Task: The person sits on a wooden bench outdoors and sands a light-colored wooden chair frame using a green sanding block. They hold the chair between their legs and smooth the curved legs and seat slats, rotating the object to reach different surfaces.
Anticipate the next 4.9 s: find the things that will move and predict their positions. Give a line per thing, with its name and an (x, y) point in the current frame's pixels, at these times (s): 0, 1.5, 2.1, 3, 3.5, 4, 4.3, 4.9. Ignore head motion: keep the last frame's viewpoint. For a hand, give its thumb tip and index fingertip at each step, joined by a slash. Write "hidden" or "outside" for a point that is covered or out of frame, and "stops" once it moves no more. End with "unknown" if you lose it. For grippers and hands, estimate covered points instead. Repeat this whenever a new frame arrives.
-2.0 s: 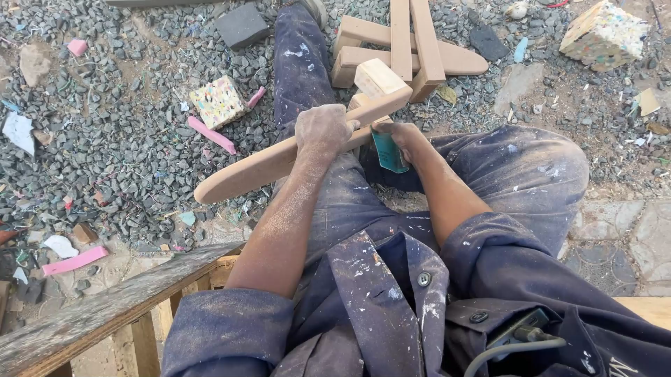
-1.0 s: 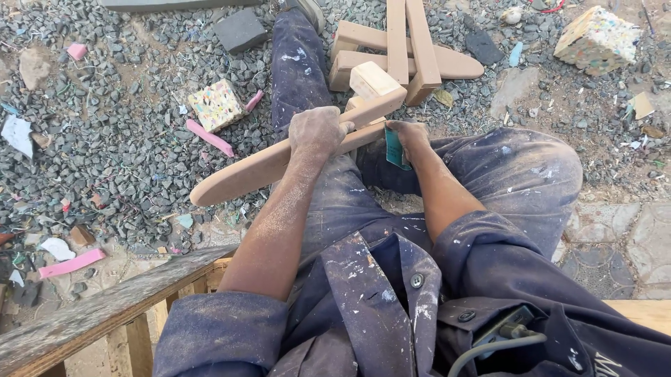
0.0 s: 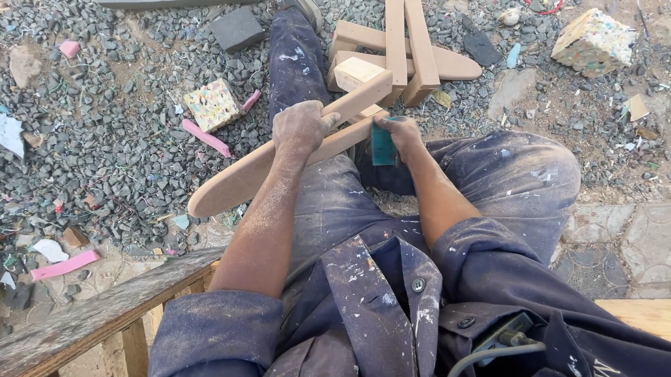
light wooden chair frame piece: (338, 113) (353, 122) (355, 122) (355, 129) (348, 118) (331, 110) stops
green sandpaper sheet: (383, 145) (368, 155) (368, 156) (376, 149) (369, 149) (350, 140) (335, 135) (345, 132)
left hand: (332, 112)/(321, 124) (350, 127)/(336, 127) (347, 120)/(348, 126) (358, 121)/(366, 122) (337, 129)/(348, 119) (317, 133)/(314, 125) (317, 131)/(314, 125) (319, 127)/(314, 125)
right hand: (376, 120)/(386, 121) (356, 134)/(369, 133) (362, 134)/(378, 137) (368, 133)/(382, 132) (367, 131)/(386, 133) (350, 122)/(355, 118) (312, 155)/(340, 117) (359, 145)/(344, 116)

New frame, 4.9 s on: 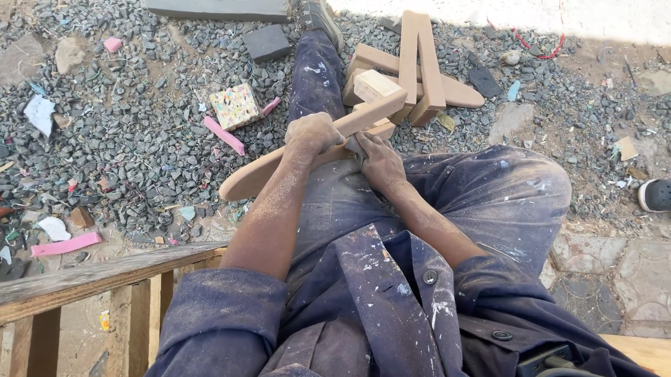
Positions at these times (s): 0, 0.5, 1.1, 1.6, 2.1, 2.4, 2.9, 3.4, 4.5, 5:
light wooden chair frame piece: (345, 127) (347, 124) (349, 127) (349, 125) (349, 125) (350, 125) (341, 138) (330, 148) (334, 147) (327, 150)
green sandpaper sheet: (355, 147) (359, 147) (364, 149) (360, 151) (369, 158) (361, 145) (360, 129) (346, 130) (369, 136) (357, 135)
left hand: (333, 139)/(328, 137) (338, 138)/(327, 137) (338, 139)/(329, 139) (342, 140)/(330, 139) (351, 133)/(331, 134) (357, 130)/(344, 120) (348, 121)/(338, 134) (337, 125)/(337, 130) (355, 138)/(340, 109) (339, 134)/(331, 119)
right hand: (369, 160)/(356, 131) (360, 165)/(360, 132) (378, 149)/(359, 137) (351, 161)/(349, 139) (368, 144)/(372, 146) (360, 142)/(373, 136) (345, 136)/(357, 118) (336, 156)/(350, 113) (367, 133)/(371, 125) (368, 143)/(366, 138)

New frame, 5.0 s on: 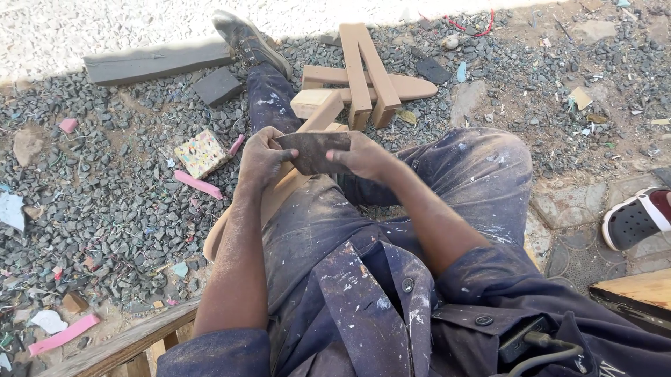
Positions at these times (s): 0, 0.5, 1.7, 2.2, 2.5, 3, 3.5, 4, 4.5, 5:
light wooden chair frame piece: (290, 173) (289, 173) (295, 152) (297, 150) (297, 148) (296, 150) (299, 146) (297, 148) (300, 152) (294, 154)
green sandpaper sheet: (315, 152) (307, 153) (295, 186) (310, 166) (310, 164) (310, 162) (296, 185) (305, 166) (309, 172) (310, 169)
left hand: (297, 155)/(286, 143) (299, 155)/(287, 144) (289, 158)/(288, 144) (289, 157)/(287, 143) (291, 157)/(289, 142) (291, 157)/(288, 142) (292, 156)/(291, 150) (294, 156)/(287, 155) (295, 143)/(296, 157) (293, 144)/(292, 154)
right hand: (327, 158)/(324, 153) (333, 160)/(309, 131) (303, 206)/(279, 197) (315, 185)/(296, 175) (314, 183)/(299, 175) (314, 176)/(299, 172) (313, 191)/(290, 189) (309, 187)/(299, 174) (314, 172)/(298, 175) (319, 184)/(292, 173)

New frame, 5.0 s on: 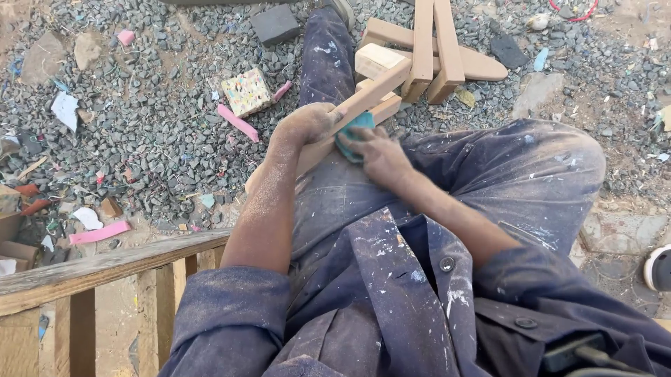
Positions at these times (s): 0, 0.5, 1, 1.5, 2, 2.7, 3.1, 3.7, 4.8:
light wooden chair frame piece: (341, 117) (335, 120) (336, 118) (347, 127) (358, 125) (358, 113) (362, 112) (361, 111) (356, 113)
green sandpaper sheet: (354, 136) (366, 125) (359, 128) (358, 130) (366, 132) (391, 131) (421, 110) (400, 112) (416, 120)
left hand: (343, 106)/(338, 117) (340, 109)/(329, 107) (334, 120)/(322, 110) (342, 144)/(345, 131) (351, 127)/(345, 132) (348, 121)/(337, 122) (347, 119)/(347, 120) (343, 115)/(345, 117) (337, 122)/(341, 125)
right hand: (361, 154)/(335, 138) (379, 139)/(351, 126) (351, 147)/(335, 130) (368, 147)/(362, 154) (385, 152)/(362, 137) (387, 139)/(393, 122) (421, 123)/(422, 103) (390, 106)/(397, 96) (408, 108)/(433, 107)

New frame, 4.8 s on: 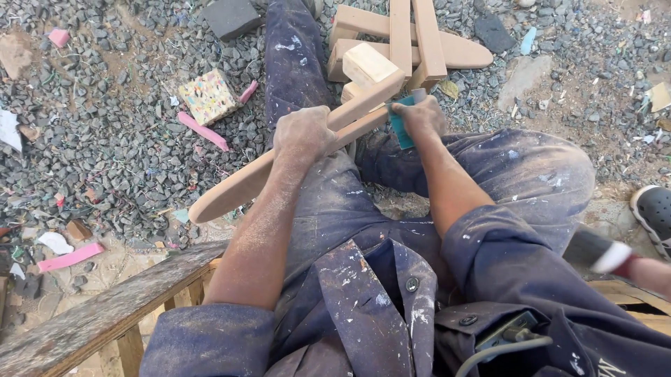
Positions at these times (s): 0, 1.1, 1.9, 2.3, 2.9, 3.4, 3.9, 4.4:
green sandpaper sheet: (403, 120) (396, 110) (390, 126) (386, 131) (394, 129) (391, 132) (395, 129) (366, 149)
right hand: (393, 108)/(419, 107) (385, 115)/(404, 112) (381, 109)/(407, 110) (369, 116)/(385, 117) (382, 116)/(401, 118) (378, 122)/(387, 123) (387, 117)/(406, 122) (350, 129)/(379, 124)

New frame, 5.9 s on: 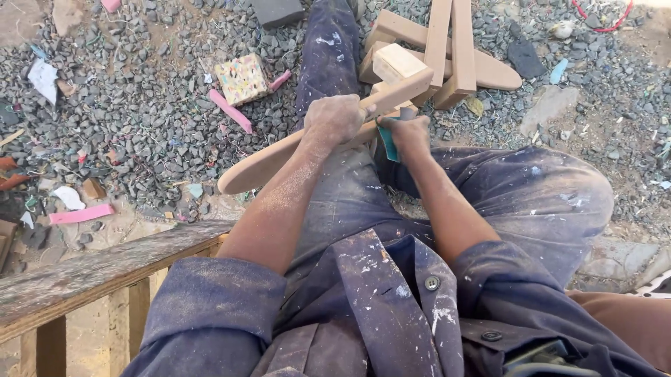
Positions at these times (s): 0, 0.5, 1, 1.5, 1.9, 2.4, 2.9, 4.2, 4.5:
light wooden chair frame piece: (368, 110) (368, 110) (368, 109) (372, 109) (367, 105) (367, 105) (340, 110) (333, 122) (336, 120)
green sandpaper sheet: (389, 137) (366, 154) (417, 117) (397, 144) (386, 137) (383, 125) (369, 131) (355, 134) (355, 131)
left hand: (371, 108)/(350, 117) (370, 106)/(353, 119) (369, 100)/(353, 117) (376, 112)/(358, 114) (367, 124)/(353, 105) (365, 105)/(367, 103) (340, 119)/(336, 115) (336, 141)/(325, 130) (335, 126)/(323, 116)
right hand: (381, 121)/(411, 122) (350, 134)/(382, 130) (415, 123)/(432, 112) (398, 122)/(410, 123) (406, 115)/(406, 116) (411, 108)/(412, 103) (387, 129)/(419, 108) (359, 142)/(348, 127) (363, 143)/(347, 135)

